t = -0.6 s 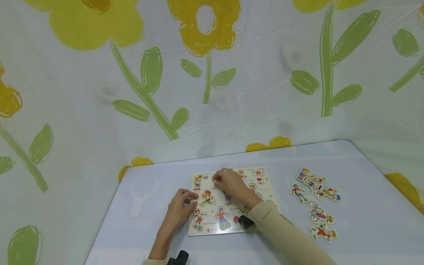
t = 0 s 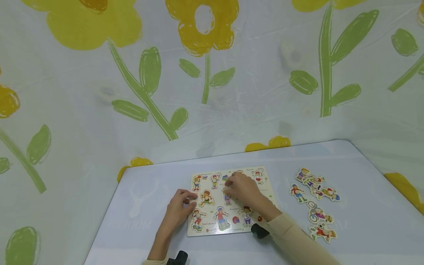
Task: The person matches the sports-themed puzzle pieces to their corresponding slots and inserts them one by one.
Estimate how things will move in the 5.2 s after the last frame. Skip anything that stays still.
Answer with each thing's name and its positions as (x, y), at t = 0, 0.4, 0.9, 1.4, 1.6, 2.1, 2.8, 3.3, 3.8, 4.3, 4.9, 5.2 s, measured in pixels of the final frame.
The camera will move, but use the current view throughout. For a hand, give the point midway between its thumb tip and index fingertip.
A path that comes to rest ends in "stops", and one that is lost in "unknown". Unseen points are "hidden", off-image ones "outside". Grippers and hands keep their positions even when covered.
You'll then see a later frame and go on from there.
roller skater puzzle piece: (298, 194) (298, 194) (298, 194) (298, 194) (298, 194) (297, 192) (298, 192) (297, 192) (292, 194) (275, 198) (245, 212) (233, 216)
right hand: (225, 189) (246, 196) (278, 192) (294, 192) (295, 194) (295, 193) (294, 195) (295, 194) (290, 193) (274, 198) (244, 211) (230, 215)

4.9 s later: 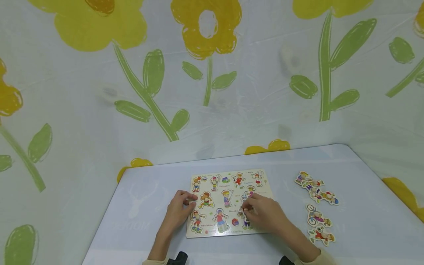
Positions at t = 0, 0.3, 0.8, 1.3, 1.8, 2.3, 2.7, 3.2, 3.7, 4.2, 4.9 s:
roller skater puzzle piece: (244, 213) (233, 217) (220, 220) stops
right hand: (243, 213) (230, 217) (217, 221) (217, 221) (217, 221) (218, 223) (235, 208) (270, 187) (296, 179) (302, 178) (301, 178)

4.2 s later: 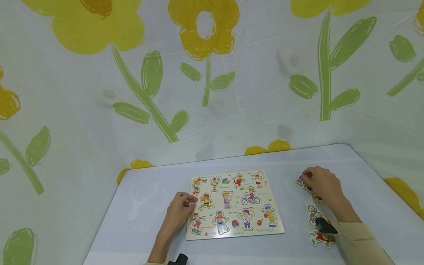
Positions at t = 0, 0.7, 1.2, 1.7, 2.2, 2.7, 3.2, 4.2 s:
golfer puzzle piece: (302, 179) (302, 179) (302, 179) (301, 179) (292, 182) (281, 185) (265, 190) (228, 200)
right hand: (302, 178) (301, 178) (302, 178) (301, 179) (292, 180) (279, 184) (262, 188) (225, 199)

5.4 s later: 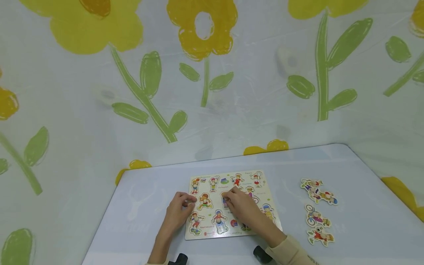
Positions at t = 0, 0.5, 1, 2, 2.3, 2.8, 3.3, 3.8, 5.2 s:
baseball player puzzle piece: (312, 191) (312, 191) (312, 191) (312, 191) (312, 191) (313, 190) (311, 188) (310, 187) (293, 194)
right hand: (223, 200) (223, 200) (234, 204) (297, 187) (306, 185) (312, 182) (309, 181) (310, 187) (291, 194)

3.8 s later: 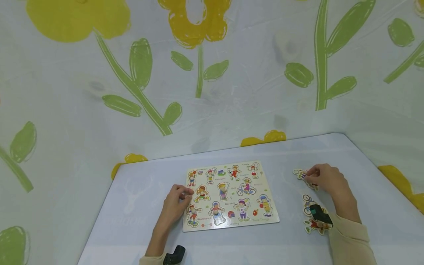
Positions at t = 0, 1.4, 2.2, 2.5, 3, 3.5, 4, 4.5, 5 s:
baseball player puzzle piece: (307, 179) (290, 186) (249, 209) (244, 211) stops
right hand: (307, 178) (289, 185) (246, 207) (241, 211) (239, 213) (239, 214) (241, 213) (277, 205) (304, 207)

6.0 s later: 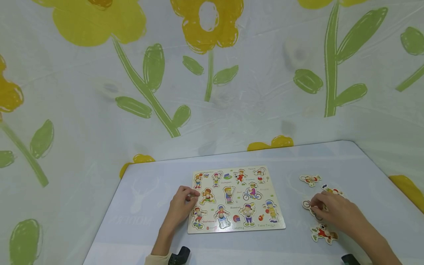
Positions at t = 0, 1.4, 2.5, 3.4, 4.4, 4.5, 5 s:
cyclist puzzle piece: (315, 210) (293, 199) (251, 193) stops
right hand: (312, 212) (291, 201) (249, 195) (248, 196) (258, 199) (263, 201) (292, 211)

